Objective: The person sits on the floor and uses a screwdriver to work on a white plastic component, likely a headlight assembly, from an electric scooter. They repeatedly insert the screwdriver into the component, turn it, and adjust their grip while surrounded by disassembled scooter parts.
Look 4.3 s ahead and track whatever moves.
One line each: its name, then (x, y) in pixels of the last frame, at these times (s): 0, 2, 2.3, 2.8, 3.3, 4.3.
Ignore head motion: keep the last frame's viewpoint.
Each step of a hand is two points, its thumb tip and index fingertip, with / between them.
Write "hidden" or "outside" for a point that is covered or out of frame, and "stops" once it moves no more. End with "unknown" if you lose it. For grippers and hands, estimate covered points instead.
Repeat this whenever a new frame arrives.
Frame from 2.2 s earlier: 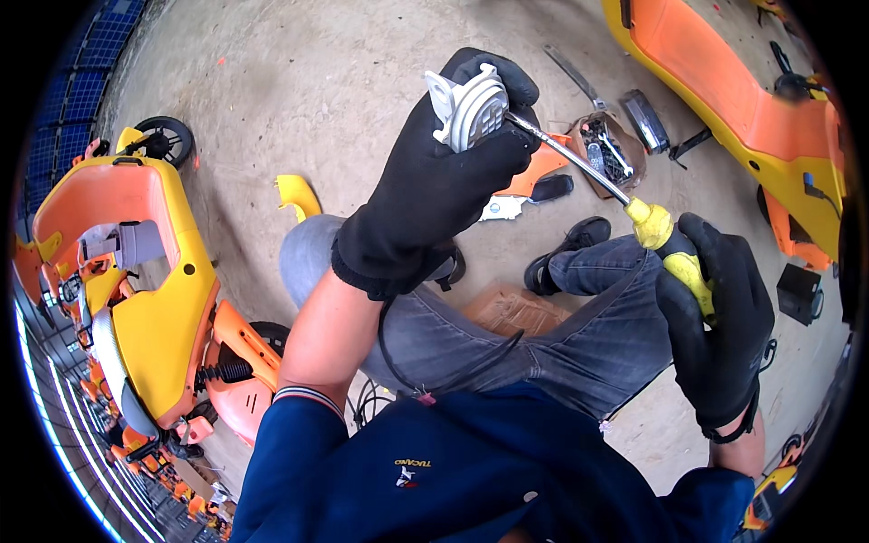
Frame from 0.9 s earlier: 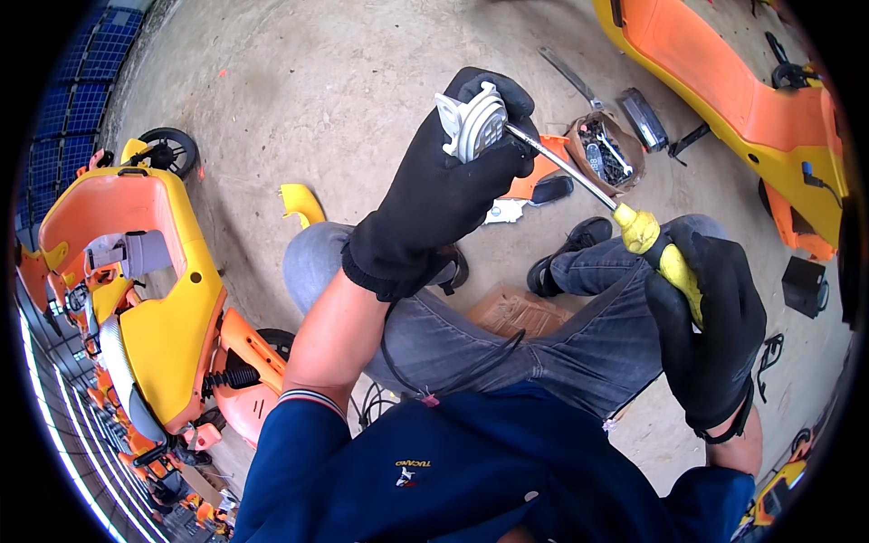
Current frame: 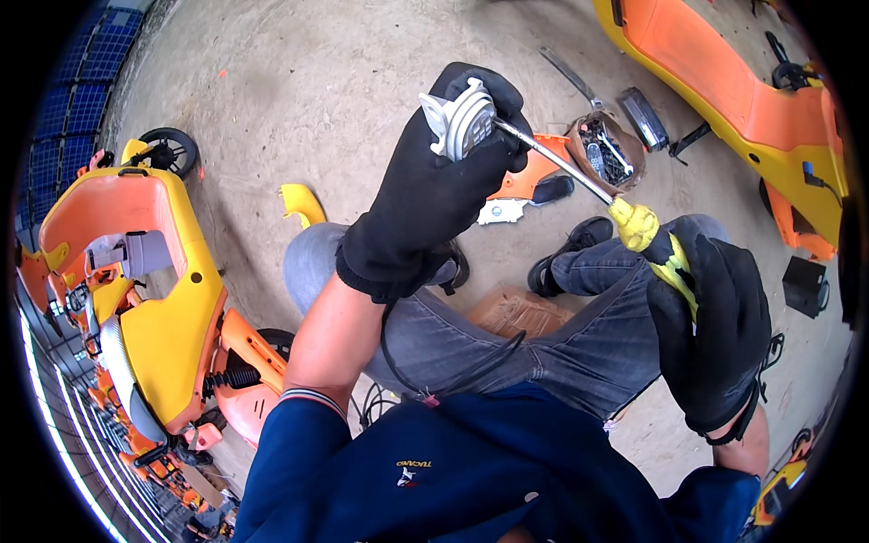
white oval LED headlight assembly: (462, 119) (541, 191) (567, 184) (569, 178) (552, 147) (567, 159)
yellow and black screwdriver: (631, 221) (635, 122) (642, 122) (640, 119) (643, 93) (663, 98)
left hand: (507, 150)/(510, 108) (562, 217)/(571, 124) (568, 201)/(575, 136) (560, 217)/(572, 176) (555, 173)/(559, 137) (531, 193)/(545, 150)
right hand: (661, 288)/(684, 233) (604, 172)/(596, 125) (610, 171)/(604, 136) (613, 163)/(607, 133) (628, 114)/(611, 108) (662, 111)/(634, 116)

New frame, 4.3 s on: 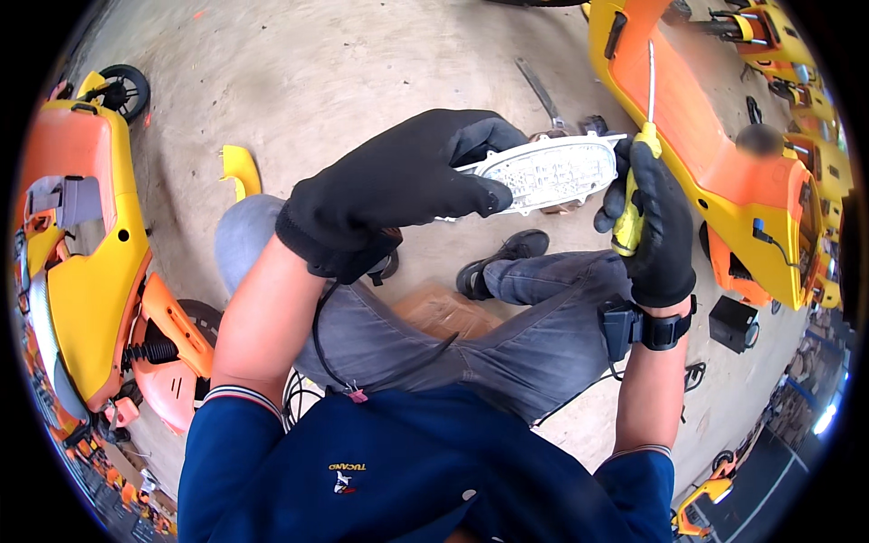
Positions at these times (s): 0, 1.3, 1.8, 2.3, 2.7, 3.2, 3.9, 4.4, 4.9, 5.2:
white oval LED headlight assembly: (540, 174) (539, 138) (523, 143) (522, 174) (515, 181) (514, 184) (515, 186) (518, 176) stops
yellow and black screwdriver: (648, 140) (617, 177) (585, 190) (616, 143) (592, 145) (592, 148) (593, 152) (612, 148) (595, 152) (595, 153)
left hand: (501, 201)/(520, 160) (523, 110)/(548, 98) (520, 120)/(545, 93) (534, 152)/(548, 119) (529, 167)/(541, 127) (539, 170)/(545, 127) (537, 181)/(544, 140) (538, 176)/(539, 131) (535, 172)/(544, 128) (532, 173)/(536, 127)
right hand: (644, 152)/(614, 148) (571, 212)/(570, 193) (541, 228)/(534, 205) (568, 172)/(581, 130) (551, 177)/(568, 124) (552, 175)/(572, 118) (551, 179)/(569, 124) (563, 173)/(578, 142) (550, 178)/(569, 141) (550, 177)/(567, 142)

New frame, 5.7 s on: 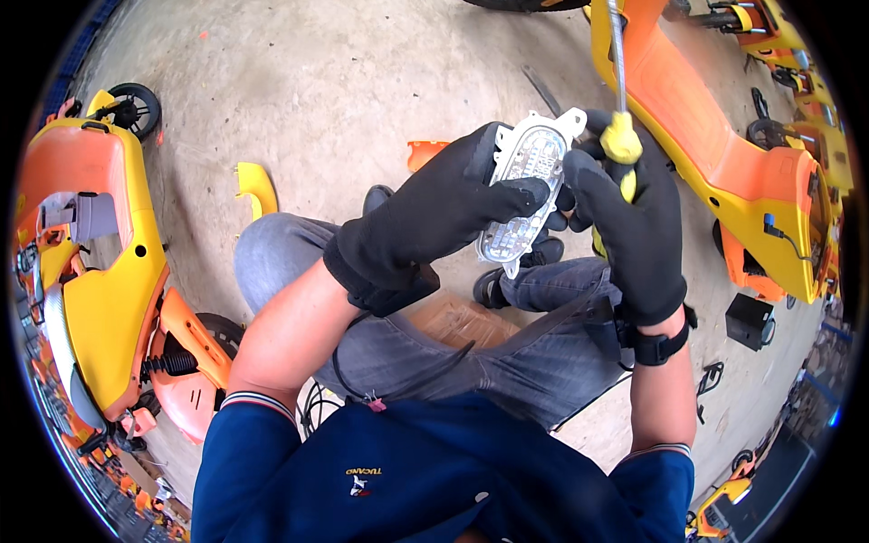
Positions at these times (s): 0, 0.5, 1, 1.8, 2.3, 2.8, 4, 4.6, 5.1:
white oval LED headlight assembly: (523, 191) (419, 119) (401, 113) (373, 105) (374, 102) (372, 112) (368, 102) (364, 88) (360, 85)
yellow and black screwdriver: (621, 138) (579, 102) (526, 120) hidden hidden hidden hidden hidden hidden
left hand: (547, 188)/(551, 152) (418, 73)/(388, 21) (389, 50)/(408, 42) (326, 71)/(353, 53) (319, 65)/(352, 58) (329, 46)/(362, 78) (310, 76)/(346, 71) (324, 68)/(351, 53) (320, 66)/(347, 50)
right hand: (573, 161)/(582, 140) (582, 98)/(567, 102) (503, 126)/(513, 136) (492, 182)/(493, 173) (492, 187)/(496, 187) (485, 181)/(486, 173) stops

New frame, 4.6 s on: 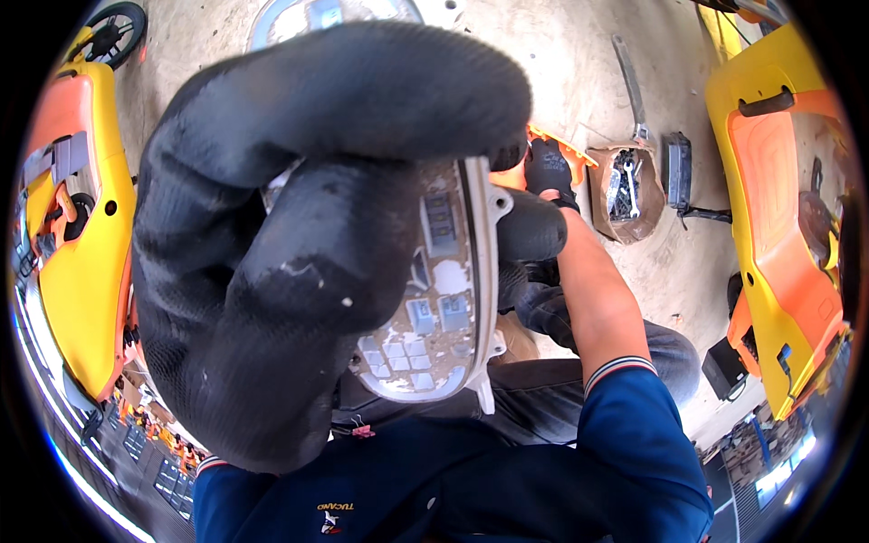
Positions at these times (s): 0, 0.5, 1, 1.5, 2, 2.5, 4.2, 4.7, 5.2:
white oval LED headlight assembly: (394, 217) (378, 229) (364, 227) (360, 219) (364, 219) (443, 260) (579, 297) (550, 282) (523, 242)
yellow and black screwdriver: hidden hidden hidden hidden hidden hidden (645, 318) (677, 335) (655, 367)
left hand: (247, 137)/(361, 35) (214, 179)/(344, 29) (281, 188)/(369, 47) (301, 183)/(392, 98) (363, 175)/(414, 102) (446, 199)/(539, 108) (610, 317)/(637, 285) (591, 293)/(618, 264) (557, 258)/(579, 225)
right hand: (530, 156)/(532, 147) (532, 154)/(536, 147) (540, 155)/(540, 148) (538, 155)/(537, 154) (536, 157)/(535, 155) (537, 175)/(539, 161) (655, 315)/(658, 264) (646, 384)/(649, 334) (645, 429)/(685, 384)

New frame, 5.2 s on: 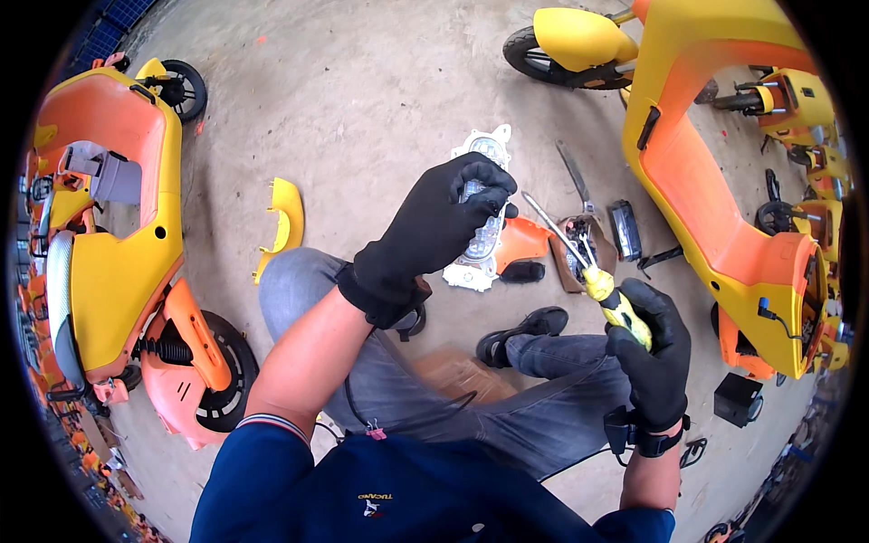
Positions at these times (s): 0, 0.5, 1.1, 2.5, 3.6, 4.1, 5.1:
white oval LED headlight assembly: (482, 201) (487, 209) (492, 214) (495, 221) (493, 229) (497, 228) (488, 214)
yellow and black screwdriver: (596, 281) (602, 293) (600, 298) (593, 302) (583, 304) (583, 306) (606, 284)
left hand: (498, 202)/(506, 191) (505, 213)/(513, 204) (511, 222)/(515, 210) (506, 236)/(512, 225) (507, 242)/(510, 230) (510, 241)/(517, 230) (504, 211)/(502, 138)
right hand: (618, 337)/(628, 288) (624, 345)/(634, 305) (621, 348)/(632, 309) (621, 349)/(634, 319) (601, 350)/(613, 313) (601, 351)/(608, 314) (617, 327)/(617, 306)

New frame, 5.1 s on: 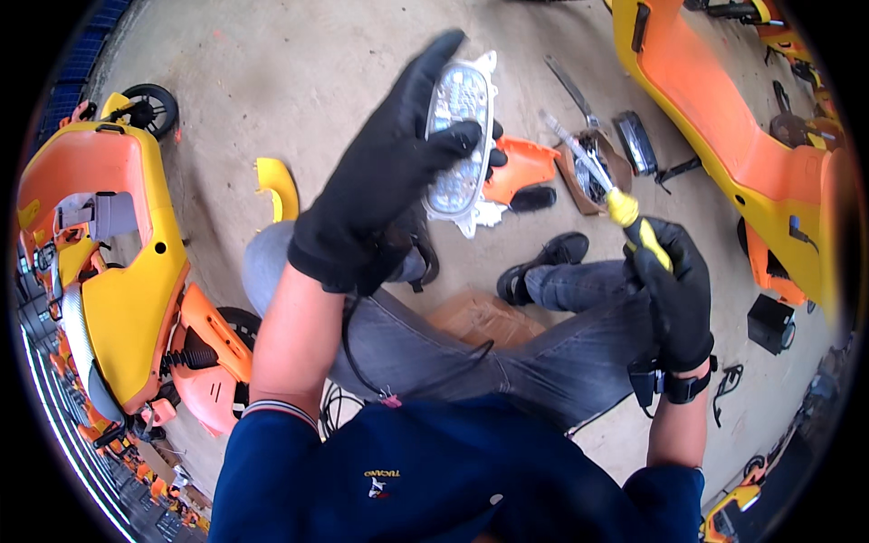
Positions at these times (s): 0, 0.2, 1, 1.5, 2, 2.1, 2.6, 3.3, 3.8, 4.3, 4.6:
white oval LED headlight assembly: (459, 140) (447, 127) (492, 136) (499, 136) (488, 138) (487, 138) (431, 102) (366, 84) (333, 74) (356, 67) (421, 77)
yellow and black screwdriver: (621, 205) (660, 178) (554, 154) (558, 149) (549, 149) (549, 149) (579, 105) hidden hidden hidden (550, 93)
left hand: (475, 133)/(458, 52) (459, 114)/(438, 50) (501, 136)/(485, 78) (496, 112)/(516, 89) (497, 121)/(521, 104) (494, 120)/(522, 107) (426, 65)/(464, 50) (335, 38)/(384, 25) (321, 44)/(363, 44) (353, 37)/(390, 35) (433, 75)/(447, 52)
right hand: (640, 255)/(637, 229) (692, 229)/(657, 208) (512, 191)/(513, 182) (515, 193)/(511, 184) (506, 192)/(509, 184) (505, 197)/(506, 185) (574, 119)/(560, 111) (510, 183)/(516, 179) (501, 179)/(507, 179) (495, 183)/(501, 183) (524, 92)/(518, 90)

